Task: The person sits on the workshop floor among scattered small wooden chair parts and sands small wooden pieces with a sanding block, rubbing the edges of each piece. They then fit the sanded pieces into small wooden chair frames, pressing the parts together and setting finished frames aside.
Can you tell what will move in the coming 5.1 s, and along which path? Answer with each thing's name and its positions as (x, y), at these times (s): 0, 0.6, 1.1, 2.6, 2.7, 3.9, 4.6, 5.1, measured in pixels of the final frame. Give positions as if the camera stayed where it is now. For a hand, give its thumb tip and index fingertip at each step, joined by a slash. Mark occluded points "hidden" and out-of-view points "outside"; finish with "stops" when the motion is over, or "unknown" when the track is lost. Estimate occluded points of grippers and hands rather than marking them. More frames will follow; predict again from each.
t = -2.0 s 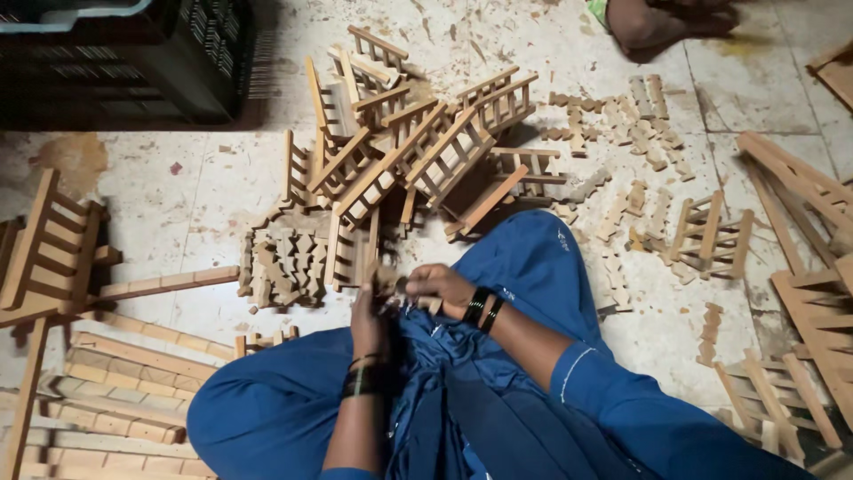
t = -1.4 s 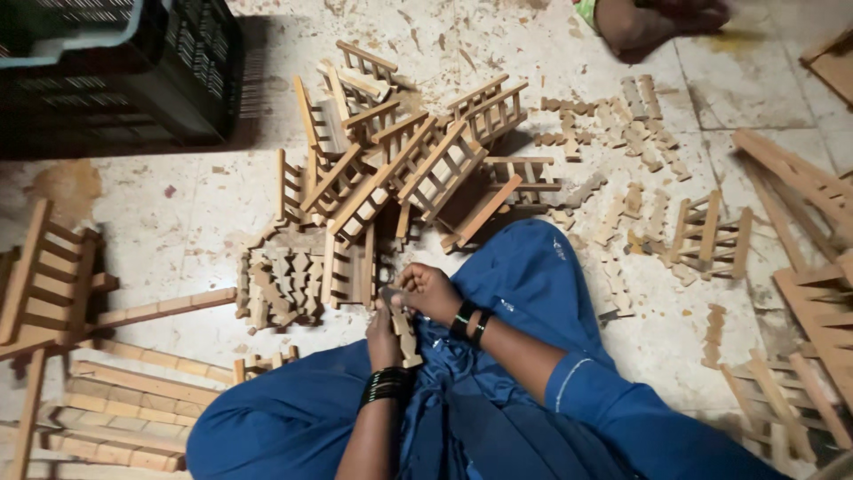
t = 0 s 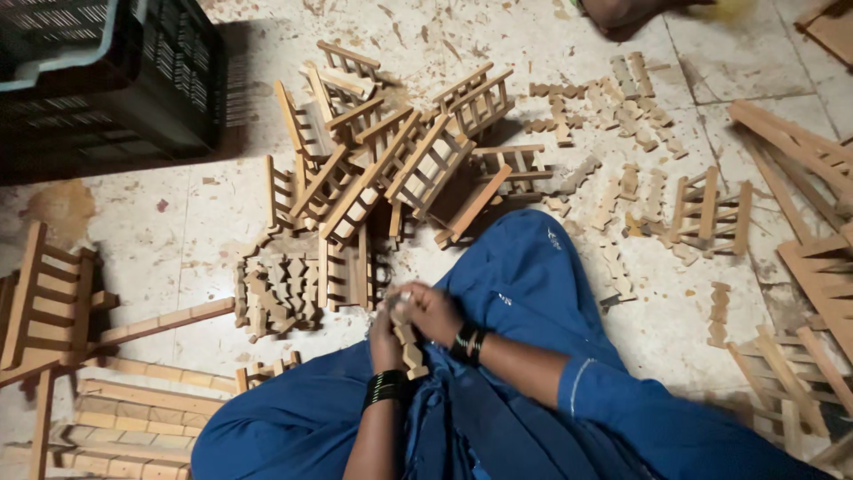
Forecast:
notched zigzag wooden strip: (407, 341) (379, 335) (383, 332) (399, 333) (391, 330) (403, 335) (396, 327) (405, 332)
small gray sanding piece: (401, 305) (383, 327) (387, 324) (391, 300) (388, 302) (397, 304) (394, 313) (393, 305)
left hand: (380, 304)/(398, 294) (346, 310)/(357, 293) (350, 319)/(365, 307) (384, 308)/(393, 302) (380, 305)/(390, 300) (390, 310)/(398, 299) (379, 309)/(385, 291) (383, 308)/(401, 306)
right hand: (401, 310)/(392, 300) (392, 326)/(383, 321) (394, 326)/(383, 322) (399, 295)/(393, 292) (396, 296)/(390, 293) (405, 298)/(401, 295) (397, 306)/(397, 304) (398, 308)/(395, 306)

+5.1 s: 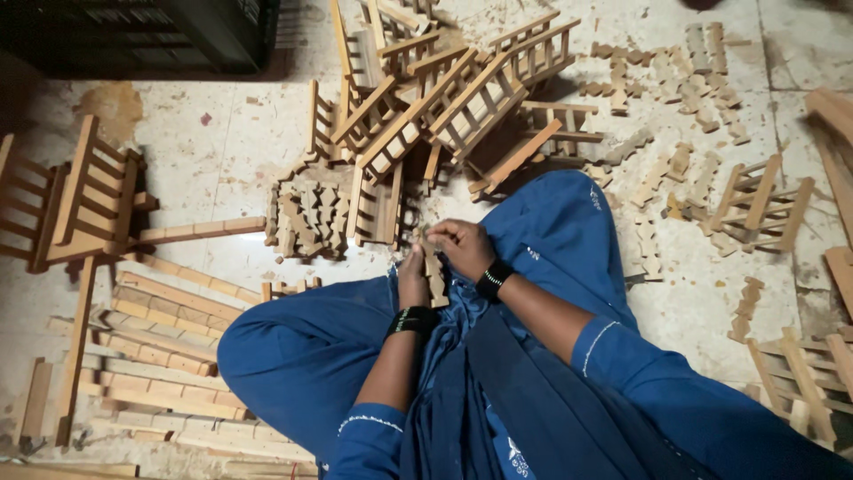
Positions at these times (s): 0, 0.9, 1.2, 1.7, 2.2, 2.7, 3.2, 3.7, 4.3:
notched zigzag wooden strip: (432, 269) (434, 272) (415, 267) (420, 266) (426, 270) (414, 267) (410, 256) (422, 262) (429, 276)
small gray sanding piece: (425, 237) (420, 239) (435, 235) (422, 245) (422, 250) (415, 259) (445, 216) (421, 249) (433, 234)
left hand: (414, 241)/(431, 242) (417, 242)/(433, 243) (405, 231)/(410, 233) (406, 244)/(422, 239) (416, 247)/(422, 243) (399, 242)/(413, 239) (388, 243)/(399, 222) (406, 250)/(415, 236) (432, 265)/(427, 242)
right hand: (430, 241)/(426, 239) (428, 237)/(425, 236) (433, 242)/(426, 236) (427, 244)/(428, 238) (431, 247)/(431, 243) (420, 252)/(420, 250) (448, 212)/(451, 209) (424, 248)/(424, 245) (437, 227)/(435, 223)

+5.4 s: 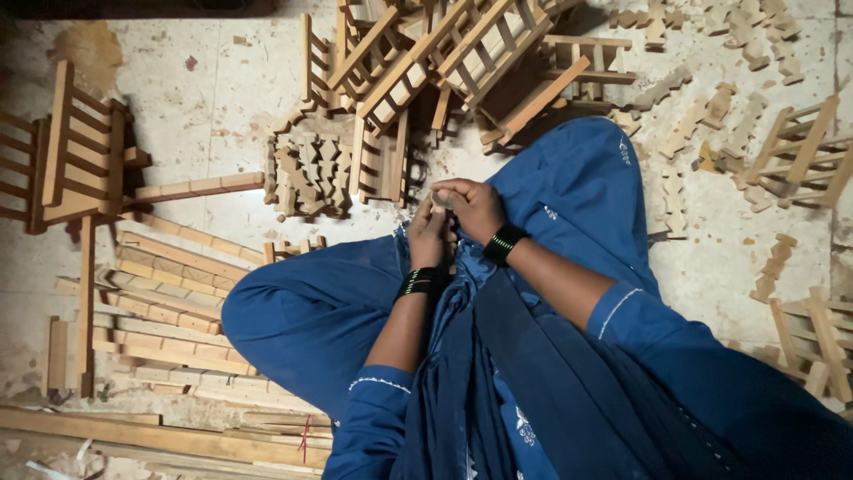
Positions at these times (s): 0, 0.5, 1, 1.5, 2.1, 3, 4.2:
notched zigzag wooden strip: (441, 229) (444, 231) (446, 222) (443, 225) (397, 207) (412, 211) (419, 211)
small gray sanding piece: (443, 199) (444, 195) (452, 174) (441, 190) (428, 241) (468, 182) (438, 218)
left hand: (441, 205)/(444, 191) (441, 203)/(447, 192) (449, 209)/(442, 188) (427, 204)/(426, 182) (384, 197)/(368, 178) (393, 195)/(396, 170) (400, 195)/(414, 182)
right hand: (442, 184)/(434, 180) (444, 183)/(436, 179) (451, 167)/(443, 159) (439, 186)/(436, 178) (431, 234)/(427, 232) (469, 175)/(462, 172) (436, 205)/(437, 203)

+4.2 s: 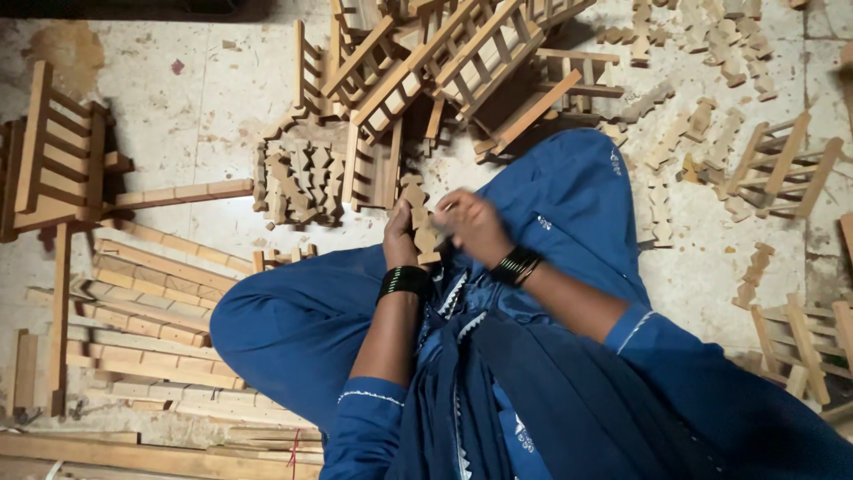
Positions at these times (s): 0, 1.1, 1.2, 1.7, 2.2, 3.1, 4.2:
notched zigzag wooden strip: (420, 219) (432, 239) stops
small gray sanding piece: (441, 225) (463, 185) (457, 197) (453, 192) (451, 197) (423, 220) (424, 224)
left hand: (400, 203)/(414, 190) (427, 210)/(433, 196) (417, 204)/(425, 193) (418, 206)/(398, 186) (415, 208)/(427, 199) (413, 206)/(423, 204) (406, 210)/(412, 186)
right hand: (439, 212)/(439, 211) (467, 176)/(467, 169) (461, 187)/(458, 180) (451, 199)/(449, 189) (447, 200)/(442, 197) (438, 221)/(431, 214) (437, 218)/(427, 209)

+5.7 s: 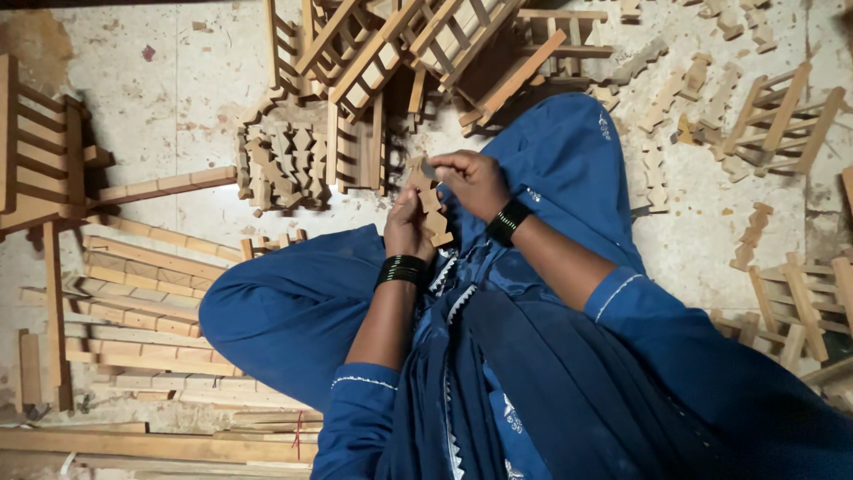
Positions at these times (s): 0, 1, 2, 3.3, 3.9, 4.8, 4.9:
notched zigzag wooden strip: (429, 201) (390, 193) (423, 202) (435, 207) (213, 169) hidden hidden
small gray sanding piece: (428, 169) (420, 220) (421, 180) (455, 129) (434, 148) (420, 214) hidden
left hand: (411, 190)/(423, 176) (373, 184)/(381, 177) (413, 194)/(409, 168) (431, 193)/(429, 171) (231, 172)/(196, 153) (345, 168)/(313, 121) (369, 174)/(344, 127)
right hand: (438, 173)/(430, 165) (433, 218)/(420, 214) (436, 181)/(418, 179) (462, 135)/(457, 125) (442, 154)/(438, 143) (424, 211)/(417, 209) (425, 215)/(418, 212)

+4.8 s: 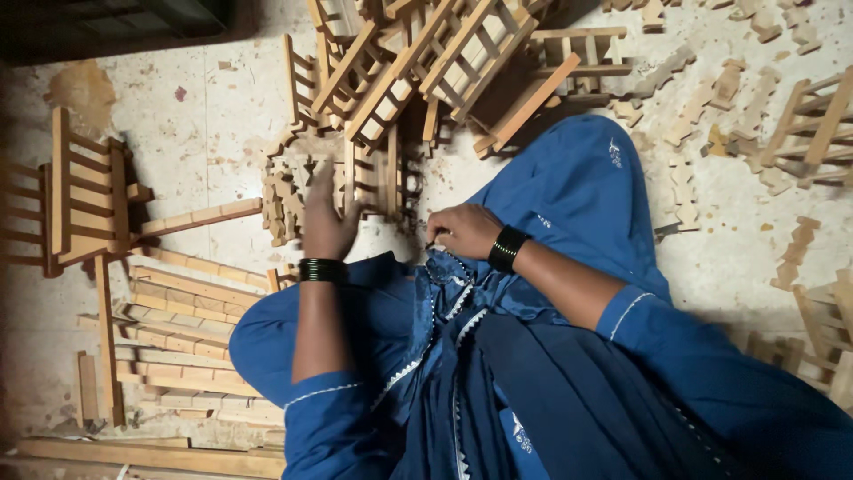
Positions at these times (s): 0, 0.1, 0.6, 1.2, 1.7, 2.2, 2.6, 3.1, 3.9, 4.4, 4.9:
small gray sanding piece: (437, 240) hidden hidden hidden (435, 193) (434, 185) (435, 185) (444, 180) (677, 125) (706, 138) hidden
small wooden chair frame with slatted sides: (375, 176) (375, 176) (374, 174) (380, 179) (382, 173) (387, 161) (389, 157) (391, 181) stops
left hand: (362, 199)/(329, 156) (386, 203)/(359, 160) (409, 207)/(393, 159) (385, 184)/(333, 149) (413, 202)/(344, 154) (415, 188)/(349, 135) (422, 182)/(359, 133) (259, 223)/(201, 204) (239, 335)/(212, 326) stops
right hand: (442, 238)/(435, 235) (442, 241)/(435, 239) (438, 239)/(431, 235) (429, 227)/(423, 223) (441, 189)/(435, 181) (442, 178)/(439, 173) (443, 180)/(440, 172) (452, 174)/(449, 169) (704, 110)/(696, 108) (706, 129)/(723, 112) (573, 77)/(589, 38)

